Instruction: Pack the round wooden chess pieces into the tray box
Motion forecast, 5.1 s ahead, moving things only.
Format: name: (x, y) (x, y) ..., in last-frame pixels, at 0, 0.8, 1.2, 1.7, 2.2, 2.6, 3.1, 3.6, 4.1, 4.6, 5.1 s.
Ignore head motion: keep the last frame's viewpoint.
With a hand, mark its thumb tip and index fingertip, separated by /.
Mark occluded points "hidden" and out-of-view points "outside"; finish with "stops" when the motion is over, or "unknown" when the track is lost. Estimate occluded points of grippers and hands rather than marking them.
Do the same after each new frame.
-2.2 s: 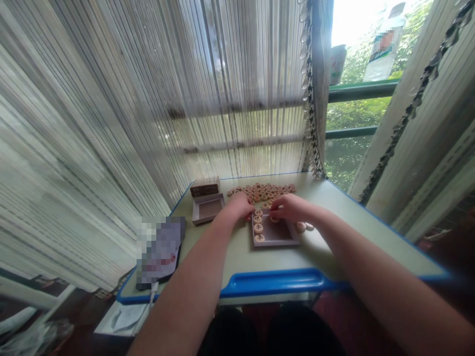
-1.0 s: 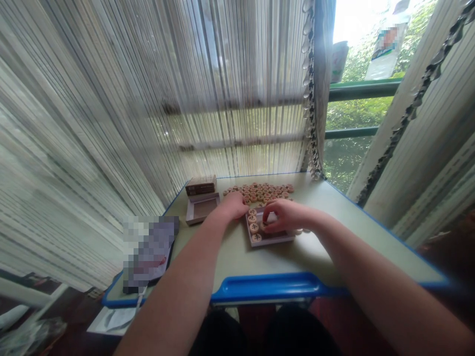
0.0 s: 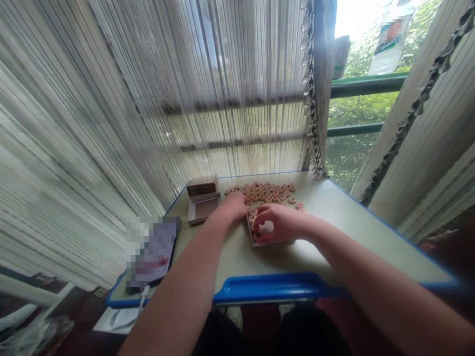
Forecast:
left hand: (248, 210)/(246, 214) (239, 217)/(240, 212) (235, 212)/(241, 206) (243, 205)/(249, 206) (254, 199)/(256, 203) (253, 201)/(257, 205) (241, 202)/(245, 200) (244, 198)/(247, 199) (244, 197)/(246, 199) (240, 194)/(242, 193) (239, 200)/(239, 201)
right hand: (260, 244)/(257, 235) (273, 211)/(265, 210) (272, 210)/(262, 212) (287, 204)/(273, 202) (287, 201)/(284, 201) (280, 200)/(281, 200) (275, 204)/(273, 204) (280, 208)/(271, 207) (281, 207)/(272, 206) (280, 208)/(271, 206) (282, 198)/(284, 197)

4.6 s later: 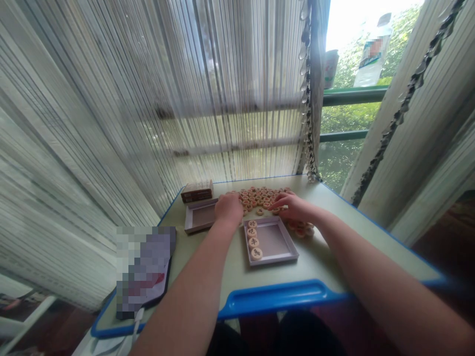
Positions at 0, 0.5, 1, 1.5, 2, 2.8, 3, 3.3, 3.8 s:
left hand: (239, 200)/(241, 199) (238, 206)/(238, 206) (242, 209)/(246, 208) (244, 195)/(243, 204) (241, 198)/(244, 198) (238, 199)/(243, 198) (236, 196)/(242, 195) (237, 198)/(241, 196) (235, 196)/(238, 199)
right hand: (280, 212)/(270, 211) (281, 202)/(282, 201) (288, 199)/(287, 197) (287, 201)/(282, 199) (278, 195)/(275, 195) (279, 200)/(275, 200) (280, 200)/(276, 200) (280, 199)/(277, 200) (275, 198)/(272, 198)

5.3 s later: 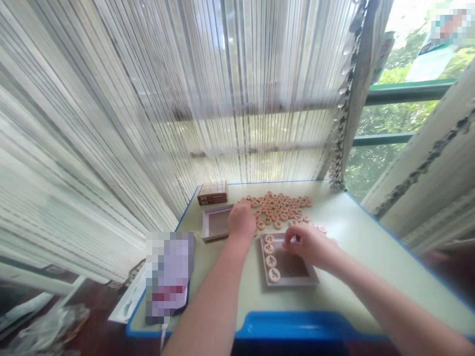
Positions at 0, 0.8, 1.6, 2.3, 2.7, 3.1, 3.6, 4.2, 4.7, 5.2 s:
round wooden chess piece: (287, 246) (284, 248) (277, 242) stops
right hand: (288, 243)/(288, 246) (286, 248)/(283, 249) (280, 247)/(273, 240) (285, 245)/(279, 241) (283, 245)/(277, 241) (283, 245)/(276, 242) (282, 244)/(277, 241) (284, 242)/(278, 240) (286, 234)/(282, 231) (286, 235)/(283, 233)

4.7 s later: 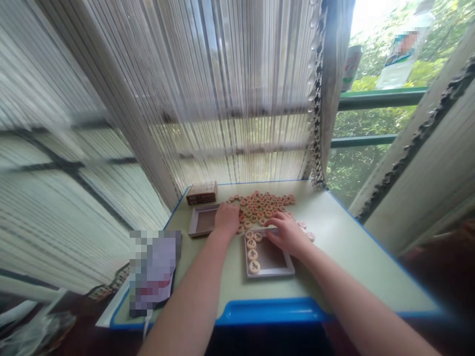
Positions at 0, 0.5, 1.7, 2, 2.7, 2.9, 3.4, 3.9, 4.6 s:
left hand: (237, 212)/(240, 213) (239, 212)/(246, 211) (247, 213)/(241, 212) (250, 214)/(250, 212) (247, 216)/(244, 215) (248, 212)/(244, 214) (248, 217)/(243, 215) (247, 216)/(245, 215) (249, 214)/(248, 213)

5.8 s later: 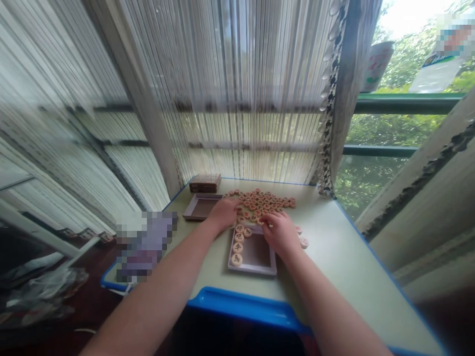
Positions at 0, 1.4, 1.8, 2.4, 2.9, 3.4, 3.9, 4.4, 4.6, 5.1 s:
left hand: (235, 208)/(245, 205) (232, 213)/(240, 212) (235, 210)/(238, 212) (237, 210)/(241, 208) (236, 210)/(240, 209) (237, 207)/(245, 207) (238, 207)/(244, 208) stops
right hand: (265, 223)/(259, 223) (269, 214)/(266, 211) (256, 216)/(255, 214) (260, 216)/(256, 214) (259, 219)/(256, 220) (266, 218)/(266, 217) (265, 217)/(266, 216) (267, 217)/(273, 218) (267, 214)/(272, 215) (269, 208)/(276, 222)

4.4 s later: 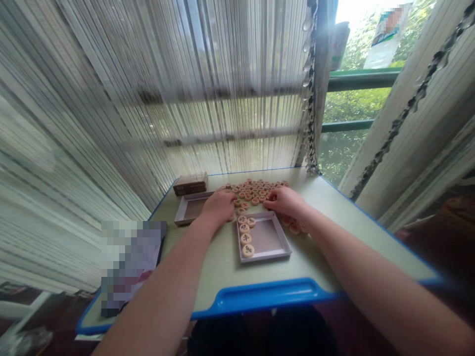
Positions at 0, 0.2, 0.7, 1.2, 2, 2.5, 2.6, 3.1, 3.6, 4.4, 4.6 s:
round wooden chess piece: (266, 205) (267, 204) (265, 205) (262, 207) (257, 209) stops
left hand: (233, 201)/(237, 202) (232, 200)/(237, 201) (232, 201)/(237, 202) (234, 201)/(238, 203) (233, 205)/(240, 205) (239, 206)/(239, 205) (238, 205)/(238, 205) (238, 207)/(237, 206) (233, 215)/(232, 213) (232, 208)/(232, 213) (234, 210)/(233, 214)
right hand: (265, 204)/(270, 204) (264, 201)/(269, 202) (266, 194)/(275, 207) (264, 198)/(267, 204) (273, 204)/(264, 202) (273, 205)/(268, 205) (274, 208)/(268, 206) (278, 206)/(270, 203) (274, 205)/(269, 202) (274, 206)/(267, 202) (270, 206)/(272, 204)

